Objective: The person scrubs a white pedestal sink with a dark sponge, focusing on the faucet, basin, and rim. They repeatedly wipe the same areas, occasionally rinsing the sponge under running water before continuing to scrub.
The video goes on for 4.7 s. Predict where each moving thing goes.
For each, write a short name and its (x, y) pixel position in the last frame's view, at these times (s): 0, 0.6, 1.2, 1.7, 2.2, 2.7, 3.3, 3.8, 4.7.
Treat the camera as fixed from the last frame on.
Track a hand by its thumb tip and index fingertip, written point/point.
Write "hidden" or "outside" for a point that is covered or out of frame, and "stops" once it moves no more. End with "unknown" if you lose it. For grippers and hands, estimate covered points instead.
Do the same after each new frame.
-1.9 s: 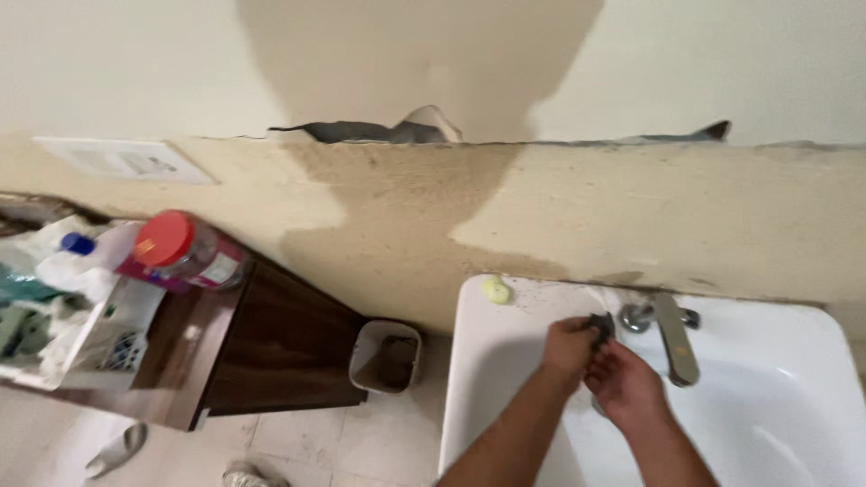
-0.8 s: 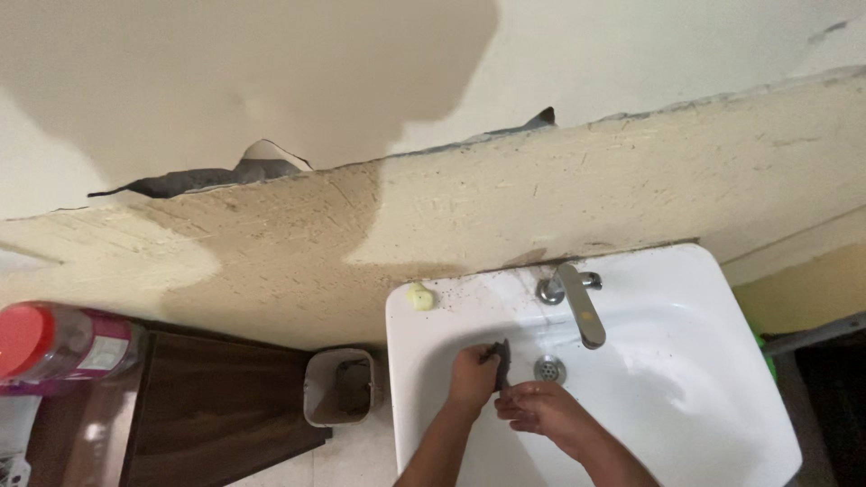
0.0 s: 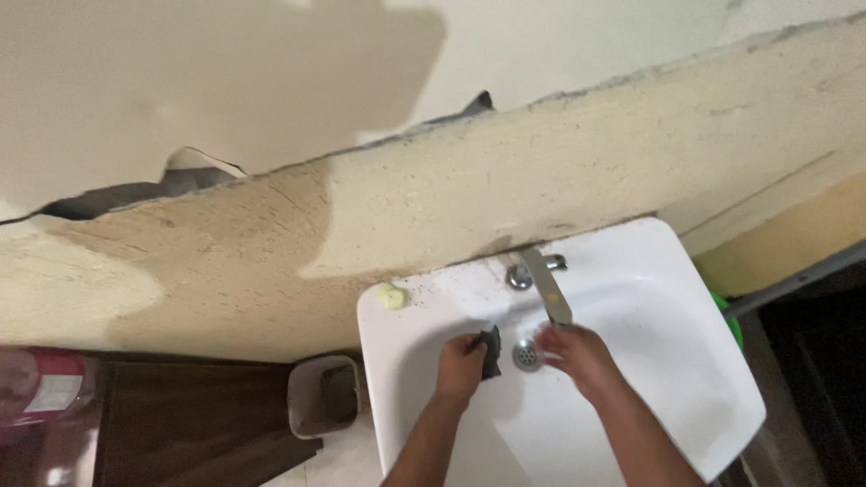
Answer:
dark scrubbing sponge: (489, 352) (574, 334) (517, 352) (504, 348) (500, 350) (508, 352) (568, 345) (522, 270) (520, 271)
left hand: (484, 346)/(489, 341) (562, 322)/(563, 319) (513, 339)/(516, 336) (500, 337)/(500, 336) (492, 337)/(495, 336) (499, 341)/(502, 337) (511, 345)/(516, 350) (507, 335)/(509, 351) (491, 327)/(493, 314)
right hand: (553, 331)/(543, 335) (650, 332)/(638, 320) (550, 320)/(547, 325) (566, 241)/(554, 240) (556, 274)/(554, 254) (555, 321)/(547, 313) (580, 331)/(571, 326) (524, 300)/(524, 270) (515, 300)/(522, 266)

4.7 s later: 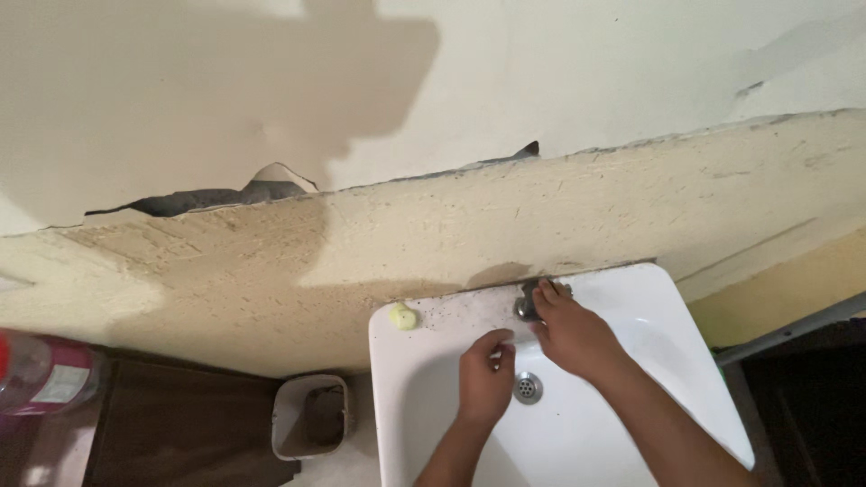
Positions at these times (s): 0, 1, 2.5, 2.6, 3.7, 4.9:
dark scrubbing sponge: (539, 296) (562, 319) (557, 360) (564, 353) (572, 342) (570, 325)
left hand: (510, 348)/(511, 336) (579, 335)/(555, 313) (538, 346)/(563, 352) (534, 337)/(546, 349) (542, 334)/(543, 327) (543, 334)/(547, 324)
right hand: (533, 323)/(540, 291) (587, 348)/(573, 319) (575, 334)/(555, 335) (580, 342)/(562, 338) (591, 324)/(569, 319) (593, 320)/(571, 312)

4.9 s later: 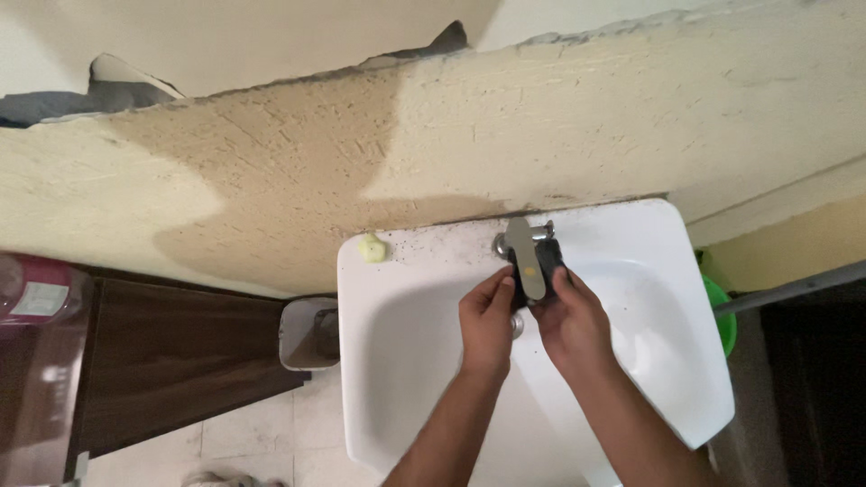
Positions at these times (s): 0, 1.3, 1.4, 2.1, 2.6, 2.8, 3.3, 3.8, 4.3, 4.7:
dark scrubbing sponge: (539, 272) (584, 276) (592, 260) (542, 232) (561, 230) (564, 228) (569, 243) (551, 253) (538, 260) (537, 242)
left hand: (508, 280)/(516, 269) (555, 295)/(520, 256) (559, 292)/(530, 258) (553, 296)/(530, 257) (554, 294)/(526, 255) (554, 294)/(526, 254) (555, 286)/(527, 248) (554, 284)/(525, 251) (553, 289)/(527, 252) (549, 291)/(526, 252)
right hand: (564, 268)/(542, 257) (605, 266)/(588, 264) (598, 253)/(582, 253) (549, 252)/(541, 231) (553, 275)/(542, 234) (552, 279)/(541, 235) (546, 281)/(540, 237) (552, 293)/(546, 259) (559, 251)/(542, 250) (560, 239)/(543, 231)

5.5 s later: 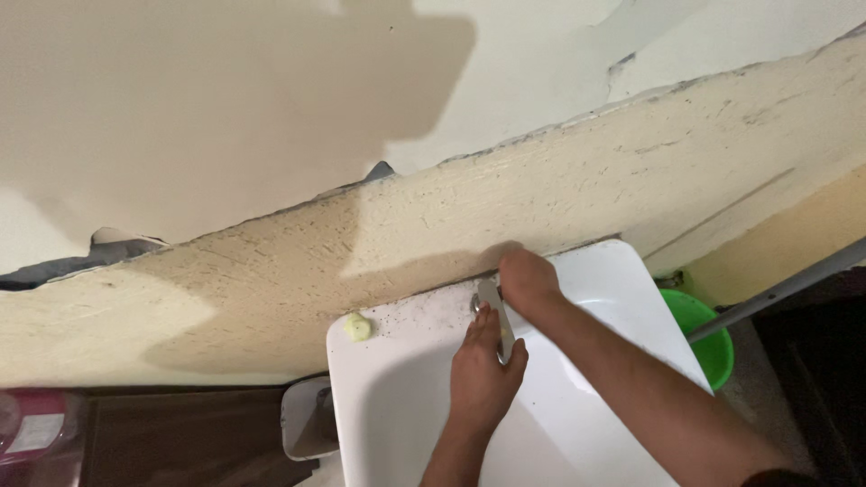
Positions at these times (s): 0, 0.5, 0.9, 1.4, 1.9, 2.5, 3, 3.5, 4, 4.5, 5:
right hand: (512, 284)/(514, 281) (508, 289)/(510, 280) (507, 285)/(508, 278) (510, 290)/(508, 285) (499, 292)/(498, 291) (498, 288)/(497, 284) (512, 294)/(510, 301) (525, 272)/(511, 288) (522, 281)/(517, 295) (510, 286)/(512, 283) (510, 277)/(521, 278)

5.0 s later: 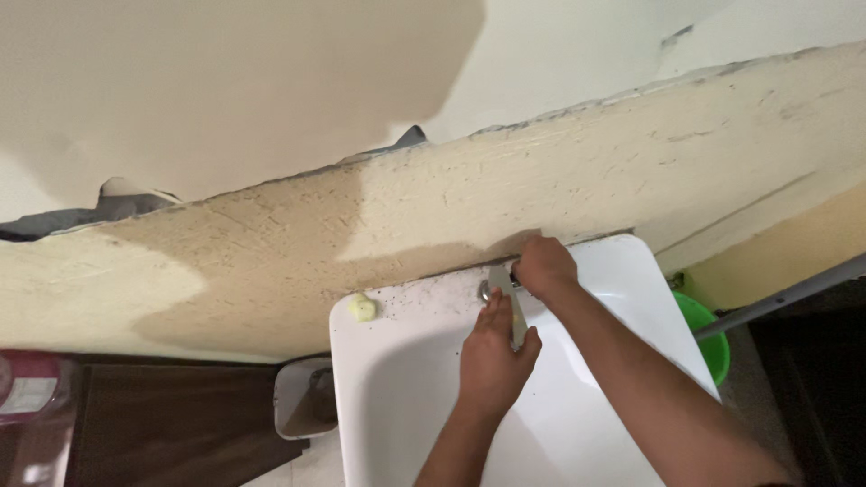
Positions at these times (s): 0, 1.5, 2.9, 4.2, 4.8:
dark scrubbing sponge: (516, 272) (529, 292) (496, 285) (496, 282) (490, 279)
left hand: (530, 333)/(504, 297) (525, 330)/(499, 300) (492, 293)/(500, 271) (489, 307)/(508, 292) (486, 291)/(494, 268)
right hand: (517, 266)/(528, 268) (541, 285)/(525, 286) (590, 413)/(583, 403) (497, 341)/(503, 320) (500, 344)/(507, 325)

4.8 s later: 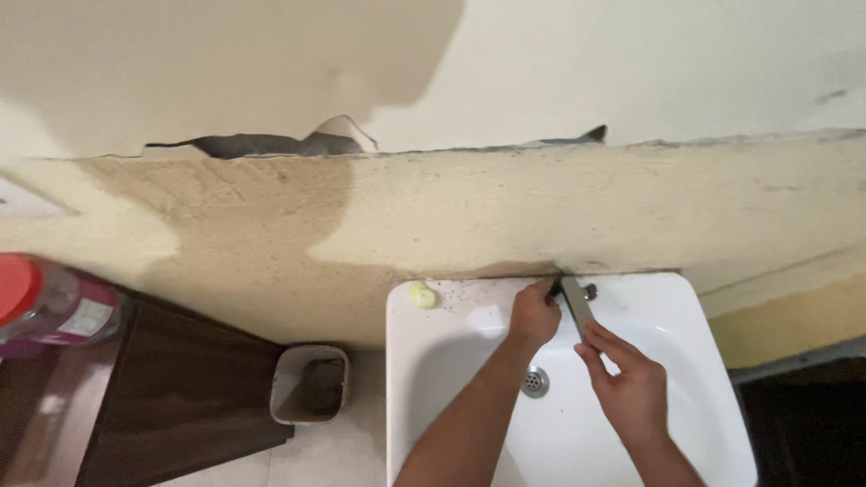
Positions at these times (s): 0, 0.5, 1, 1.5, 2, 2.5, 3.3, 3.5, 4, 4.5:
dark scrubbing sponge: (553, 289) (545, 291) (508, 340) (464, 295) (469, 311) (502, 302) (440, 369) (454, 385) (462, 370) (494, 364)
left hand: (549, 300)/(559, 280) (544, 309)/(550, 285) (491, 344)/(500, 331) (428, 324)/(422, 310) (424, 323)/(415, 307) (429, 324)/(421, 309) (424, 325)/(420, 313) (425, 326)/(421, 314) (427, 368)/(421, 353) (425, 382)/(419, 364)
right hand: (577, 347)/(586, 331) (580, 348)/(588, 329) (528, 348)/(543, 343) (477, 319)/(472, 296) (484, 327)/(480, 305) (500, 323)/(504, 303) (455, 401)/(447, 368) (452, 405)/(451, 383) (455, 394)/(458, 368) (488, 383)/(490, 360)

